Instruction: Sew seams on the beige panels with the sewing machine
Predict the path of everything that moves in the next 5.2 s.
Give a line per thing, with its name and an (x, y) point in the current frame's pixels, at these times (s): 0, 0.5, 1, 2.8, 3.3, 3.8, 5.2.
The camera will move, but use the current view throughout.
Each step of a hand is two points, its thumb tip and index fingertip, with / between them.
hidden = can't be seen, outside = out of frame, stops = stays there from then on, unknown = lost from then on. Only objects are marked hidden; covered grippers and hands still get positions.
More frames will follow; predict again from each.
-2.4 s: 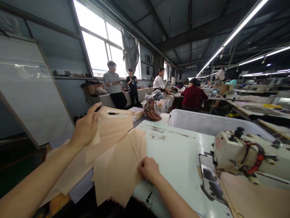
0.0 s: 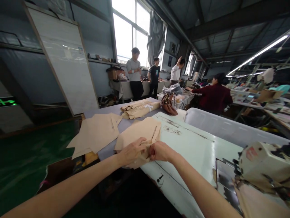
bunch of beige slotted panels: (138, 138) (138, 138) (138, 138) (138, 137) (133, 105) (135, 140) (136, 138)
left hand: (144, 151)/(145, 155) (150, 154)/(148, 156) (150, 154)/(148, 155) (150, 146)/(147, 147) (135, 95)/(135, 90) (143, 150)/(149, 150) (147, 150)/(149, 154)
right hand: (154, 157)/(152, 157) (153, 152)/(152, 155) (159, 159)/(155, 158) (149, 159)/(149, 159) (150, 160)/(149, 159) (160, 162)/(153, 159) (159, 146)/(157, 148)

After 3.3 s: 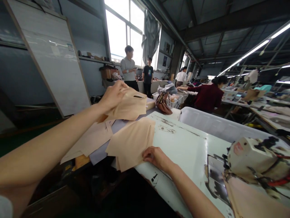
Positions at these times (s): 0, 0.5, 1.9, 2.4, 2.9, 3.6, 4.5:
bunch of beige slotted panels: (127, 105) (129, 141) (130, 138) (134, 120) (138, 99) (128, 140) (124, 99)
left hand: (128, 94)/(129, 90) (137, 151)/(144, 150) (142, 150)/(143, 154) unknown
right hand: (145, 160)/(144, 159) (155, 161)/(148, 159) (153, 146)/(151, 148) (145, 161)/(144, 156) (146, 163)/(146, 159) (149, 158)/(149, 159) (144, 165)/(142, 157)

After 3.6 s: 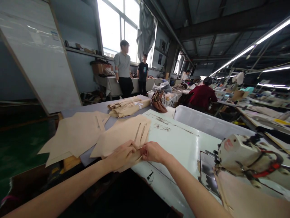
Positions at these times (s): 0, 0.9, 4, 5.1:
bunch of beige slotted panels: (123, 139) (119, 96) (124, 134) (125, 134)
left hand: (132, 153)/(137, 156) (118, 71)/(120, 71) unknown
right hand: (145, 156)/(145, 157) (139, 164)/(138, 155) (145, 154)/(142, 146) (146, 147)/(142, 145)

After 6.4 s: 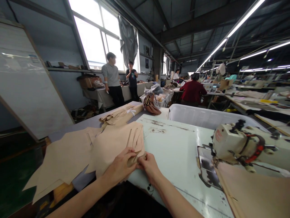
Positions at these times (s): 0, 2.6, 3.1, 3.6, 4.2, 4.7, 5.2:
bunch of beige slotted panels: (117, 147) (122, 150) (121, 151) (152, 146) stops
single beige slotted panel: hidden hidden hidden (158, 146) (194, 182) (198, 186) (198, 185)
beige panel with zipper strip: (254, 193) (254, 193) (254, 193) outside outside outside outside
left hand: (136, 162)/(138, 157) (133, 138)/(131, 136) (127, 128)/(125, 128) (176, 142)/(171, 147) (211, 169)/(212, 160) (224, 198)/(226, 179) (219, 180)/(218, 174)

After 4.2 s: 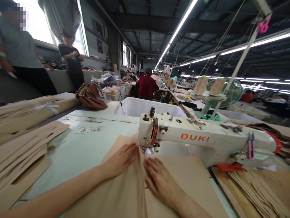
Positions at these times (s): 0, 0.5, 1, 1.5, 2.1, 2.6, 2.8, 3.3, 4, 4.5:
single beige slotted panel: (113, 182) (113, 186) (116, 184) (111, 198) (111, 198) (111, 196) (110, 196) (115, 180) (114, 177) (118, 167)
beige panel with zipper strip: (181, 188) (188, 198) (183, 191) (184, 200) (184, 200) (184, 199) (183, 198) (187, 200) (180, 183) (178, 172)
left hand: (135, 159)/(139, 148) (138, 184)/(144, 164) (139, 167)/(141, 161) (138, 187)/(142, 166) (138, 183)/(144, 167) (138, 184)/(143, 167) (139, 180)/(145, 167) (138, 181)/(144, 169) (139, 185)/(143, 165) (140, 174)/(145, 156)
right hand: (147, 176)/(143, 164) (150, 194)/(140, 174) (150, 186)/(142, 170) (151, 187)/(141, 171) (152, 187)/(142, 170) (152, 188)/(141, 171) (152, 185)/(142, 171) (151, 172)/(149, 170) (149, 171)/(142, 164) (149, 163)/(144, 156)

